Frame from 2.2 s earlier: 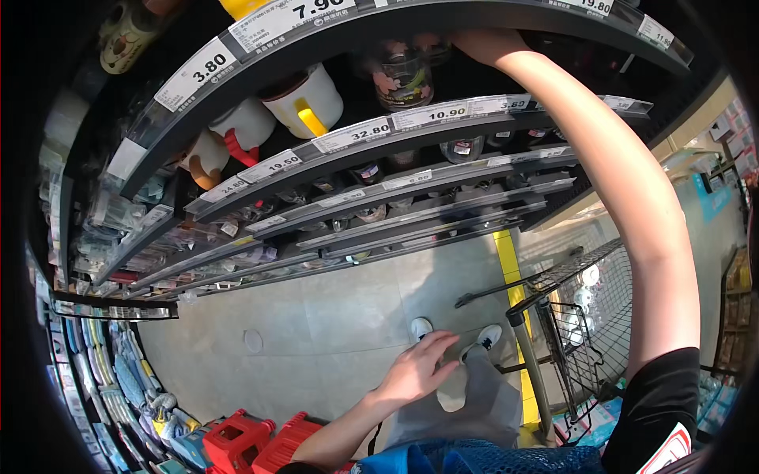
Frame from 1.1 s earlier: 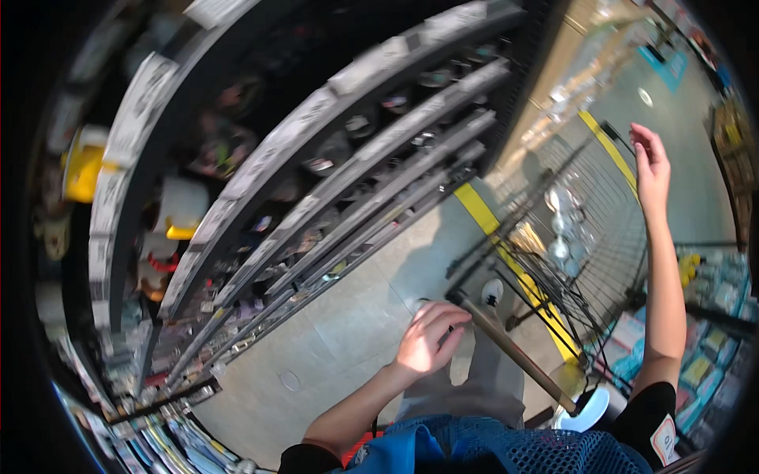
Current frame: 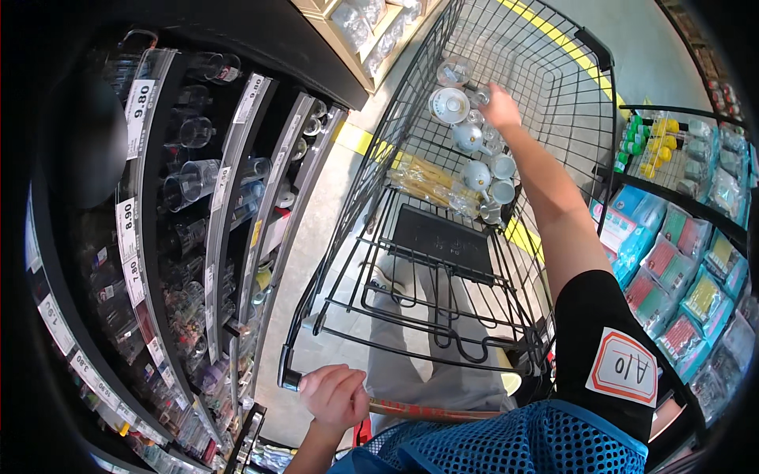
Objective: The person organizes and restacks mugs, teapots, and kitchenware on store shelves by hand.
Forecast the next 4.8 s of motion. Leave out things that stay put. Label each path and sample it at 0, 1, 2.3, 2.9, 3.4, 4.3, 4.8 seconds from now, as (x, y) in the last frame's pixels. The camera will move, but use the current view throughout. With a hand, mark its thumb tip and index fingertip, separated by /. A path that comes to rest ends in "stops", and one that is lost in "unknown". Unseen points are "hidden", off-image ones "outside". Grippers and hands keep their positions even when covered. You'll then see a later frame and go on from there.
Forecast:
black wire shopping cart: (463, 201) (477, 212) (480, 215) (467, 190) (479, 190) (485, 216) (485, 216)
floral glass cup: (453, 73) (453, 73) (453, 73) (448, 74) (538, 50) hidden (71, 346)
left hand: (355, 383)/(361, 375) (386, 359)/(383, 355) (386, 365)/(383, 361) (375, 389)/(380, 381) (390, 378)/(391, 371) (120, 411)/(90, 407) (103, 391)/(86, 367)

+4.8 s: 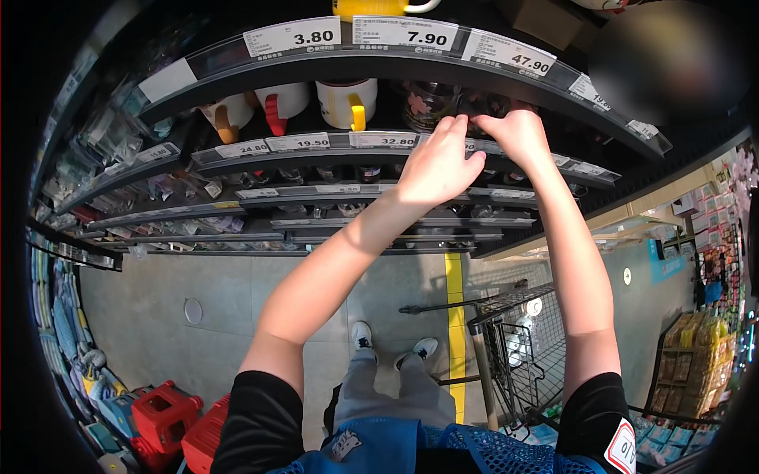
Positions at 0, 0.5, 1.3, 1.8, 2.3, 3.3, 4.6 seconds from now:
black wire shopping cart: (522, 350) (522, 350) (522, 350) (528, 342) (531, 338) (545, 345) (545, 345)
floral glass cup: (480, 109) (458, 111) hidden hidden hidden hidden (488, 115)
clear faceted glass: hidden hidden hidden (546, 332) (546, 332) (528, 338) (536, 160)
clear faceted glass: hidden hidden hidden hidden (531, 335) (536, 343) (564, 156)
left hand: (478, 154)/(457, 115) (457, 152)/(434, 120) (507, 350)/(518, 342) (486, 351)/(492, 349) (489, 352)/(495, 349) (529, 340)/(537, 334) (532, 180)/(548, 143)
right hand: (476, 119)/(489, 99) (445, 106)/(449, 87) (570, 338)/(574, 335) (523, 347)/(540, 337) (526, 342)/(535, 332) (537, 343)/(542, 341) (555, 169)/(575, 148)

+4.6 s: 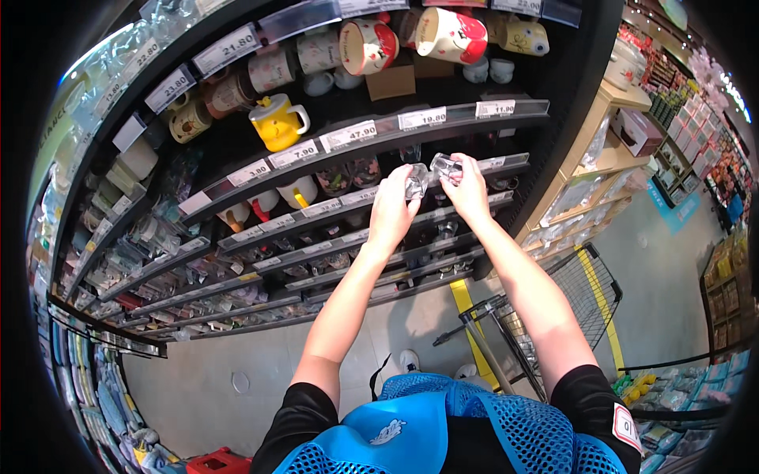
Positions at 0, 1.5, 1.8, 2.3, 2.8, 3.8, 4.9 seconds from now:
clear faceted glass: (445, 167) (423, 162) hidden hidden hidden hidden hidden
left hand: (417, 196)/(410, 168) (412, 175)/(399, 168) (477, 267)/(483, 254) (498, 342)/(509, 330) (491, 347)/(497, 339) (507, 341)/(509, 336) (507, 342)/(512, 336)
right hand: (443, 180)/(454, 157) (489, 188)/(497, 175) (627, 262)/(632, 256) (562, 335)/(568, 335) (554, 341)/(557, 337) (553, 344)/(554, 342) (552, 346)/(553, 345)

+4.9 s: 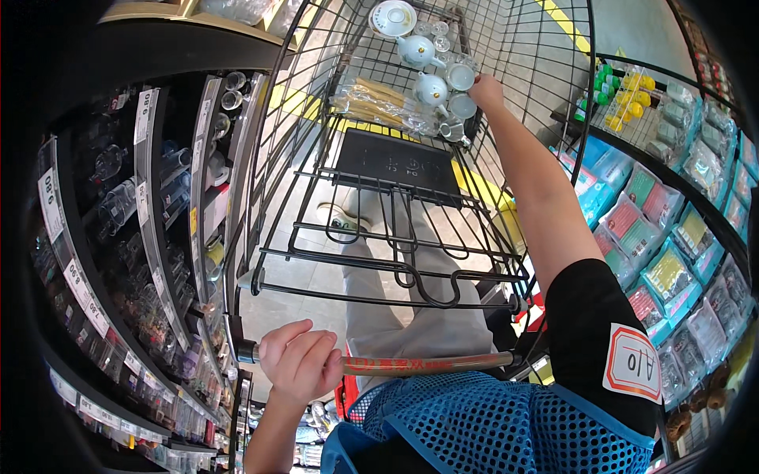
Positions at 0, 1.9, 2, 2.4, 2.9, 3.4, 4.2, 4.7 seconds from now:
black wire shopping cart: (403, 148) (404, 155) (408, 154) (417, 155) (428, 154) (430, 150) (421, 155) (439, 130)
bunch of small shot glasses: (473, 78) (473, 65) (473, 65) (461, 62) (463, 61) (466, 58) (465, 61) (524, 44)
left hand: (332, 348)/(329, 336) (326, 349)/(322, 336) (325, 350)/(322, 337) (321, 349)/(315, 335) (313, 348)/(314, 332) (310, 346)/(313, 332) (315, 349)/(316, 333) (360, 318)/(357, 309)
right hand: (471, 88)/(472, 84) (475, 76)/(474, 72) (475, 75)/(473, 72) (465, 74)/(464, 72) (465, 76)/(466, 74) (462, 71)/(463, 71) (466, 68)/(468, 73) (504, 47)/(498, 36)

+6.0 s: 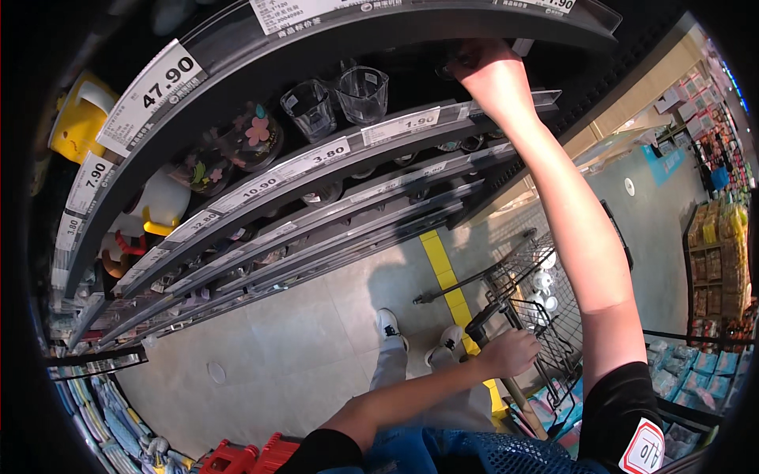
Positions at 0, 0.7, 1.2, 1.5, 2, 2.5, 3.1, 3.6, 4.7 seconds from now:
bunch of small shot glasses: (457, 63) (442, 57) (436, 49) (431, 46) (412, 21) hidden hidden hidden hidden
left hand: (533, 358)/(531, 352) (494, 251)/(503, 236) (373, 52)/(383, 27) (361, 40)/(375, 17) (333, 38)/(338, 11) (344, 53)/(364, 34) (355, 64)/(374, 42) (355, 59)/(374, 39) (387, 46)/(386, 18)
right hand: (451, 63)/(462, 44) (434, 60)/(444, 29) (428, 57)/(432, 32) (428, 57)/(430, 37) (422, 14)/(424, 10) (414, 5)/outside (409, 11)/outside (396, 4)/outside (450, 13)/(464, 5)

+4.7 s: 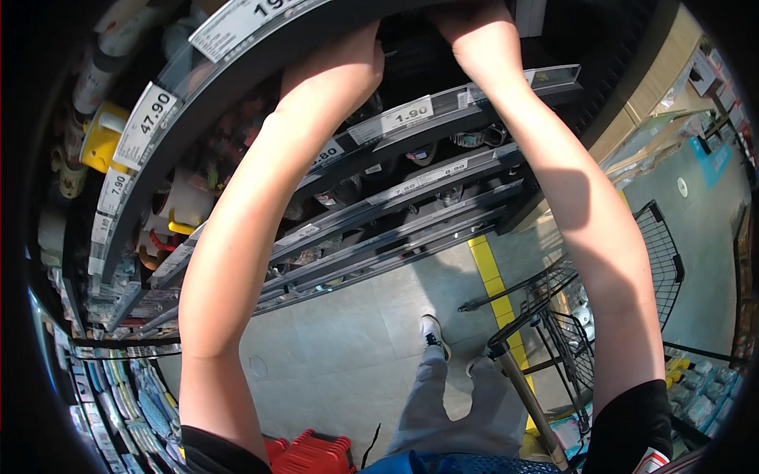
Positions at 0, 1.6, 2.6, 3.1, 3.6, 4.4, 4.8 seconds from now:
left hand: (379, 40)/(375, 13) (383, 1)/outside (362, 4)/outside (366, 4)/outside (363, 5)/outside (353, 16)/(343, 7) (358, 8)/outside
right hand: outside (409, 21)/(421, 10) (408, 24)/(421, 4) (416, 20)/(427, 4) (410, 23)/(421, 10) outside (401, 1)/outside

